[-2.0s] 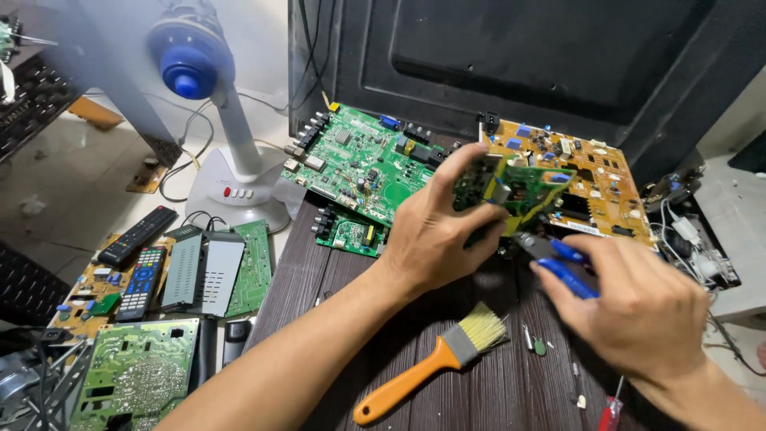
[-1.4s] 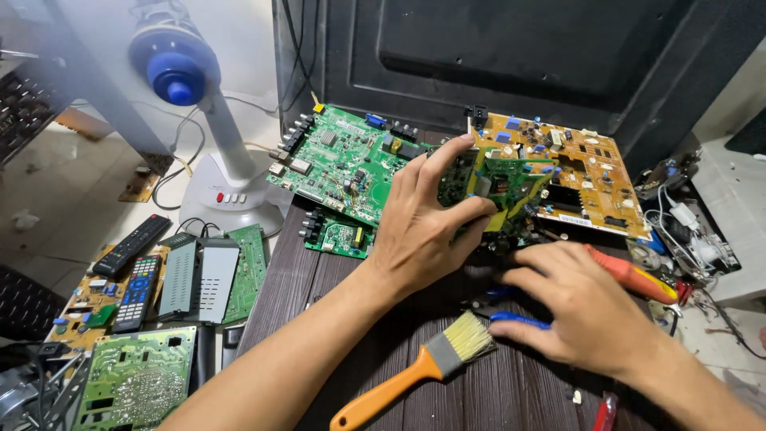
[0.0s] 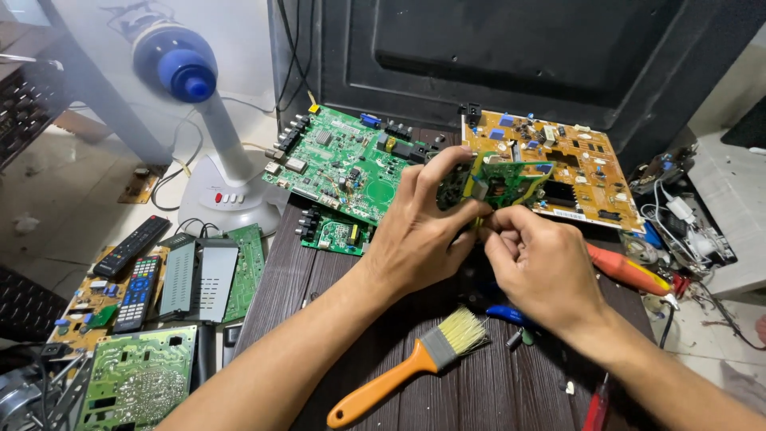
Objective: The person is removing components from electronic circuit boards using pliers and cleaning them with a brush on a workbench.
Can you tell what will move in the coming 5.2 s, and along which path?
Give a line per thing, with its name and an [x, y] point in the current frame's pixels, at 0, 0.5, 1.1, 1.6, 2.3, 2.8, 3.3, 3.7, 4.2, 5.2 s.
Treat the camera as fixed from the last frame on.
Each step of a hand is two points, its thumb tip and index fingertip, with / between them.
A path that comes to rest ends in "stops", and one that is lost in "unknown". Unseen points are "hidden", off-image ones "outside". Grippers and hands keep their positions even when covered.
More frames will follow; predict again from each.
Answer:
green circuit board with yellow-taped transformer: [493, 192] [501, 203] [505, 204] [504, 203] [501, 212] [500, 212] [504, 210] [503, 208] [490, 204] [491, 206]
blue-handled cutting pliers: [504, 309] [504, 309] [504, 309] [504, 309] [504, 309] [504, 309] [508, 301] [508, 300] [514, 292] [525, 294]
left hand: [473, 219]/[483, 208] [479, 215]/[493, 222] [481, 212]/[487, 226] [490, 223]/[498, 229] [473, 225]/[476, 231] [471, 219]/[476, 221] [477, 225]/[502, 222] [483, 224]/[481, 224] [471, 214]/[466, 212] [469, 216]/[464, 211]
right hand: [495, 235]/[489, 233] [517, 343]/[508, 297] [518, 324]/[516, 304] [513, 239]/[514, 217] [518, 238]/[512, 223] [529, 242]/[510, 223] [518, 334]/[513, 297] [508, 327]/[513, 276] [511, 317]/[510, 269] unknown

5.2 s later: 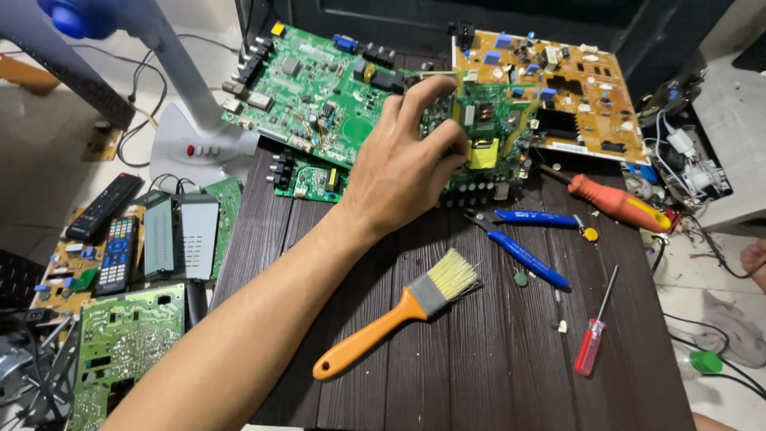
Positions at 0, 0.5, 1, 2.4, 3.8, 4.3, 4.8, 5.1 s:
blue-handled cutting pliers: [516, 235] [516, 235] [516, 235] [542, 220] [543, 209] stops
left hand: [457, 152]/[451, 145] [459, 155]/[453, 144] [459, 155]/[455, 146] [461, 161]/[464, 136] [490, 204]/[474, 138] [492, 199]/[472, 138] [491, 197]/[472, 137] [484, 200]/[473, 139]

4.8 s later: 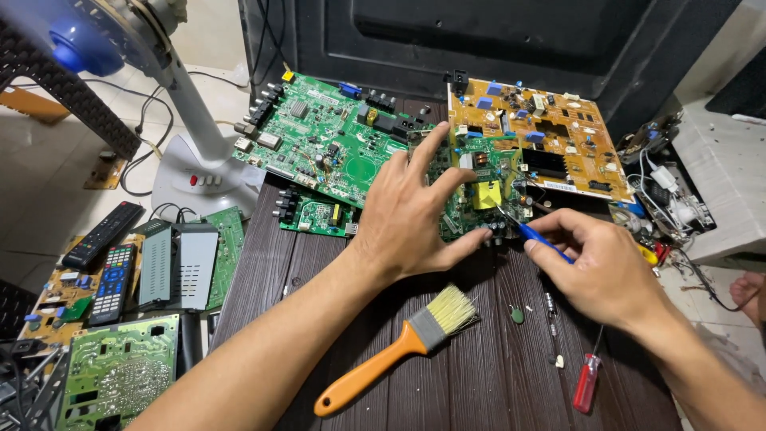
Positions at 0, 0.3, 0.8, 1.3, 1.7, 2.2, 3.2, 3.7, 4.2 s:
right hand: [531, 245]/[529, 239] [531, 240]/[532, 256] [530, 250]/[542, 231] [529, 243]/[550, 225] [522, 246]/[542, 220] [511, 251]/[537, 219] [514, 247]/[528, 227] [513, 240]/[528, 224] [515, 247]/[513, 234]

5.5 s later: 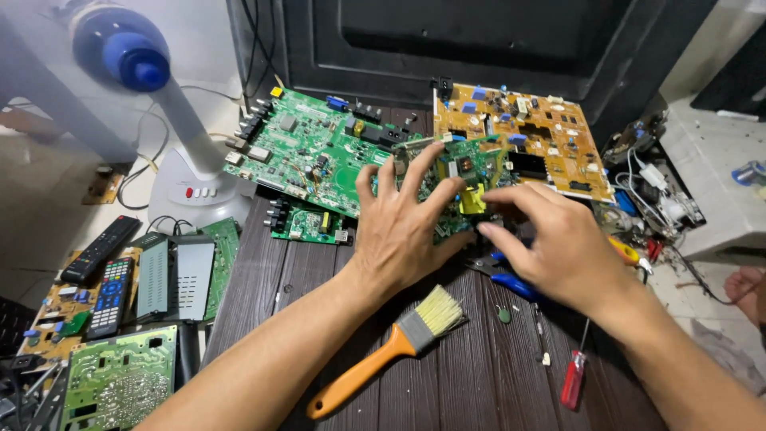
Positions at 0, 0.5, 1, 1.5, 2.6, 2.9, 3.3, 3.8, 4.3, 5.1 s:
left hand: [471, 235]/[456, 183] [468, 233]/[462, 162] [473, 230]/[467, 159] [478, 236]/[468, 161] [467, 216]/[472, 175] [470, 208]/[489, 178] [468, 209]/[461, 202] [463, 213]/[463, 201] [463, 210]/[456, 209] [459, 218]/[453, 210]
right hand: [482, 234]/[483, 203] [469, 208]/[489, 216] [471, 208]/[494, 223] [471, 206]/[498, 223] [482, 216]/[477, 184] [488, 211]/[481, 182] [491, 200]/[484, 189] [490, 195]/[475, 184] [515, 197]/[466, 183] [500, 192]/[482, 190]

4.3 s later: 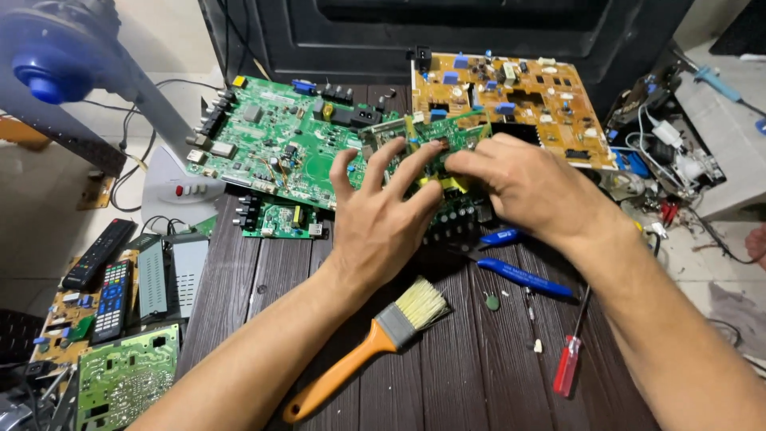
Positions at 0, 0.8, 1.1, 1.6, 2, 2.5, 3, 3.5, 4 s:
blue-handled cutting pliers: [504, 256] [504, 256] [504, 256] [504, 256] [504, 256] [504, 256] [493, 249] [509, 233] [521, 222]
left hand: [441, 194]/[433, 193] [439, 202]/[431, 194] [431, 198]/[426, 195] [436, 199]/[427, 194] [436, 196]/[426, 195] [431, 196]/[428, 195] [444, 206]/[433, 184] [426, 199]/[435, 173] [443, 202]/[437, 180]
right hand: [501, 174]/[447, 163] [483, 170]/[465, 169] [489, 177]/[489, 184] [476, 172]/[460, 172] [471, 168]/[481, 179] [464, 173]/[456, 171] [497, 270]/[502, 226] [518, 253]/[512, 231] [500, 227]/[522, 213]

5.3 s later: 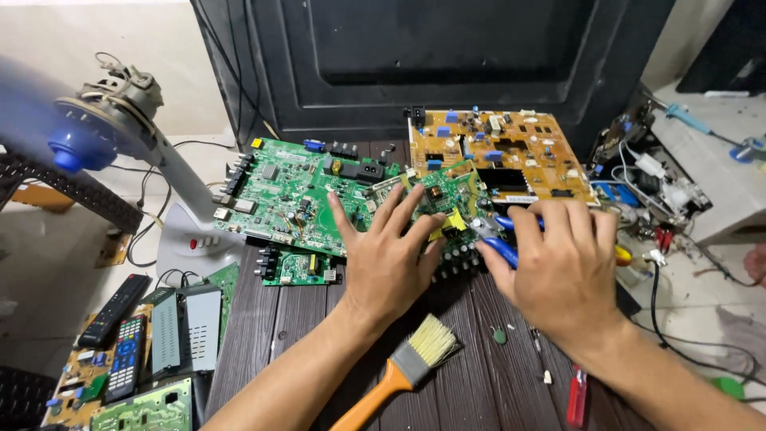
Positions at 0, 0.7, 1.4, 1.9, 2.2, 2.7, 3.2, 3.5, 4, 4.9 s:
right hand: [476, 248]/[519, 215] [478, 253]/[499, 219] [477, 252]/[495, 215] [474, 252]/[488, 214] [476, 251]/[488, 224] [477, 252]/[484, 236] [475, 248]/[488, 216] [473, 246]/[485, 215] [471, 248]/[482, 226] [478, 243]/[479, 228]

